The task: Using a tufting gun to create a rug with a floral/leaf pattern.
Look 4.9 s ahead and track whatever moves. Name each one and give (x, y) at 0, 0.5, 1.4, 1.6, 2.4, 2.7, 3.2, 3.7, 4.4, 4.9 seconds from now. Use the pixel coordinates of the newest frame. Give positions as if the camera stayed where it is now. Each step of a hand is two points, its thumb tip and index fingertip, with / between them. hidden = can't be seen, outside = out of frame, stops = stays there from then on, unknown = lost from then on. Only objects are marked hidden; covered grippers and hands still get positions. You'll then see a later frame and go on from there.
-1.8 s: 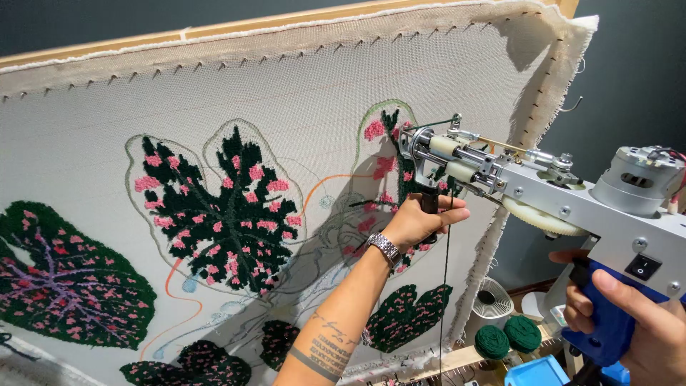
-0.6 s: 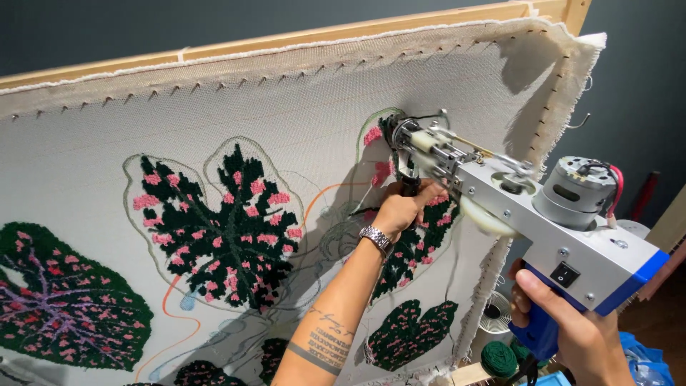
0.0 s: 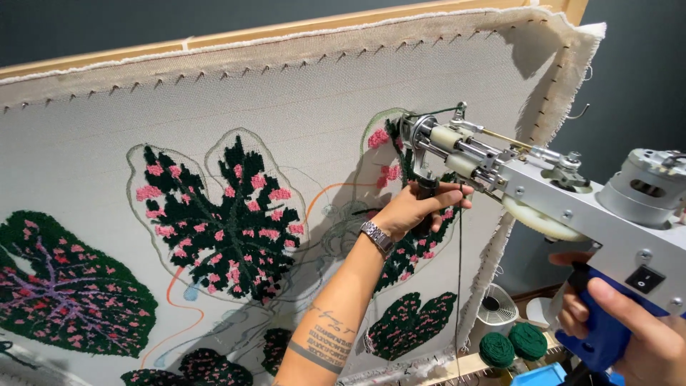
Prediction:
silver and blue tufting gun: (577, 214) (592, 225) (546, 220) (544, 219) (576, 218) (612, 229) (600, 230) (577, 228) (535, 228) (538, 225)
left hand: (455, 197)/(465, 192) (466, 220)/(467, 225) (450, 194)/(453, 196) (449, 190)/(455, 195) (464, 196)/(463, 193) (474, 201)/(479, 196) (477, 219)/(474, 221) (467, 222)/(465, 227) (444, 200)/(444, 201) (445, 193)/(447, 190)
right hand: (592, 287)/(568, 266) (608, 291)/(580, 275) (539, 272)/(526, 265) (535, 271)/(527, 269) (594, 287)/(567, 272) (632, 298)/(592, 283) (619, 306)/(584, 285) (592, 294)/(566, 280) (531, 281)/(521, 271) (530, 275)/(522, 265)

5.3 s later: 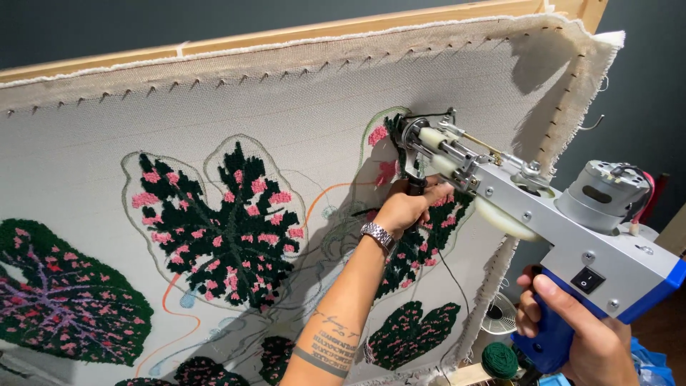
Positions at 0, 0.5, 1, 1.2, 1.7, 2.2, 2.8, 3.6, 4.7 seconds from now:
silver and blue tufting gun: (549, 225) (593, 231) (608, 235) (590, 233) (552, 233) (529, 229) (544, 220) (630, 243) (555, 241)
left hand: (449, 189)/(449, 185) (460, 211)/(470, 208) (476, 228)/(474, 232) (472, 229)/(471, 232) (456, 207)/(454, 213) (442, 195)/(440, 198) (447, 181)/(441, 178) (479, 223)/(482, 229) (458, 202)/(458, 204)
right hand: (544, 282)/(526, 279) (607, 307)/(574, 290) (624, 312)/(587, 292) (604, 304)/(584, 295) (552, 295)/(548, 274) (523, 285)/(530, 276) (535, 276)/(526, 272) (641, 317)/(605, 302) (559, 308)/(557, 285)

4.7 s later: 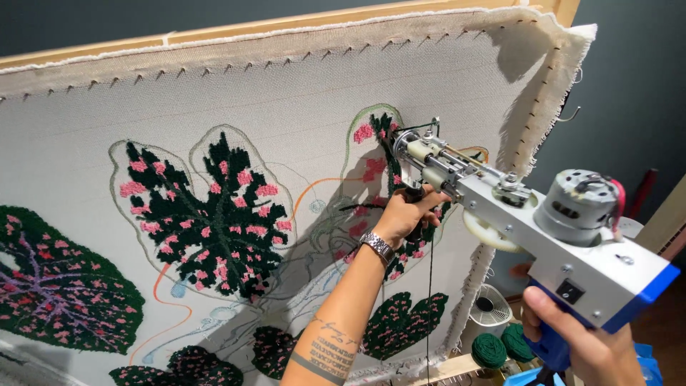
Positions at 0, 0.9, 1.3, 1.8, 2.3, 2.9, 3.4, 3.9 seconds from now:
silver and blue tufting gun: (533, 234) (531, 214) (570, 218) (605, 236) (577, 224) (547, 215) (538, 209) (612, 226)
left hand: (443, 196)/(443, 198) (435, 173)/(437, 177) (449, 191)/(456, 189) (469, 215)/(467, 215) (461, 219)/(457, 218) (445, 182)/(447, 180) (443, 175)/(446, 170) (472, 193)/(485, 199)
right hand: (532, 297)/(533, 276) (522, 270)/(512, 267) (581, 291)/(557, 281) (624, 306)/(583, 290) (594, 291)/(564, 280) (532, 271)/(517, 269) (523, 267)/(521, 262) (626, 298)/(592, 285)

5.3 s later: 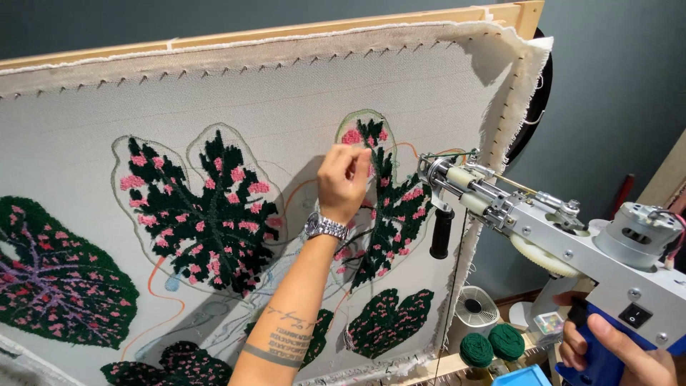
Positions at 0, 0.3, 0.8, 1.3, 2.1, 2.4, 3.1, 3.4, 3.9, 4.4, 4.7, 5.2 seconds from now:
silver and blue tufting gun: (575, 255) (556, 246) (547, 227) (536, 220) (496, 216) (501, 214) (548, 229) (557, 235) (540, 230) (511, 221) (510, 219) (502, 218)
left hand: (364, 152)/(362, 153) (425, 217)/(416, 196) (445, 207)/(443, 209) (443, 205)/(442, 207) (425, 185)/(421, 193) (424, 184)/(422, 200) (444, 209)/(447, 216) (448, 222)/(447, 228) (444, 223)/(445, 226) (435, 197)/(437, 201) (432, 192)/(434, 195) (430, 189)/(428, 188)
right hand: (593, 315)/(572, 300) (570, 304)/(549, 291) (558, 285)/(537, 275) (543, 275)/(527, 268) (485, 261)/(490, 258) (487, 257)/(491, 253) (561, 295)/(547, 277) (571, 297)/(554, 283) (554, 288)/(541, 276) (507, 270)/(505, 266) (504, 267)/(501, 260) (503, 274)/(507, 253)

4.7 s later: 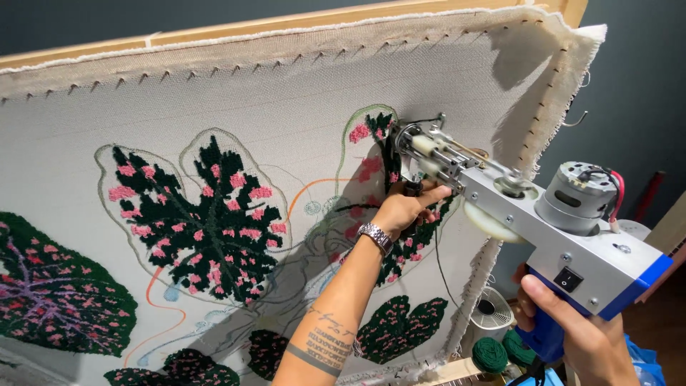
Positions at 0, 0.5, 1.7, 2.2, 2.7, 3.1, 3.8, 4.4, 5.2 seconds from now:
silver and blue tufting gun: (534, 225) (524, 223) (543, 222) (618, 229) (572, 232) (562, 231) (527, 227) (517, 225) (509, 226)
left hand: (444, 192)/(445, 194) (442, 189)/(439, 186) (430, 194)/(443, 182) (466, 209)/(477, 211) (444, 221)/(455, 222) (447, 226)/(451, 229) (438, 200)/(433, 210) (430, 187)/(433, 191) (431, 185)/(434, 189)
right hand: (529, 283)/(525, 272) (526, 287)/(529, 263) (543, 289)/(551, 262) (630, 304)/(595, 278) (586, 298)/(562, 277) (576, 292)/(559, 280) (521, 283)/(512, 269) (509, 278)/(507, 269) (504, 291)/(509, 267)

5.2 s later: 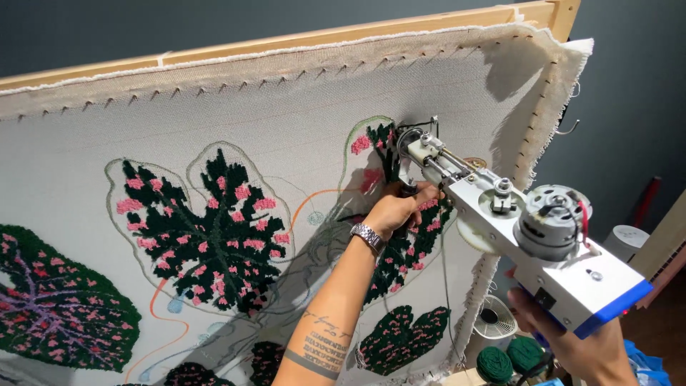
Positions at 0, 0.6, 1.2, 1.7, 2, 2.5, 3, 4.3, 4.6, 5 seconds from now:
silver and blue tufting gun: (517, 233) (512, 233) (510, 231) (502, 225) (497, 227) (511, 227) (501, 228) (657, 263) (649, 260) (621, 269)
left hand: (435, 190)/(438, 195) (431, 189)/(436, 194) (429, 184)/(435, 185) (428, 180)/(431, 178) (427, 180)/(430, 180) (422, 180)/(424, 184) (420, 174)/(421, 173) (480, 231)/(489, 229) (426, 185)/(410, 163) (397, 169)/(395, 164)
right hand: (513, 301)/(517, 276) (518, 305)/(536, 269) (521, 306)/(533, 281) (558, 305)/(549, 259) (563, 311)/(553, 251) (512, 302)/(528, 266) (554, 309)/(549, 256) unknown

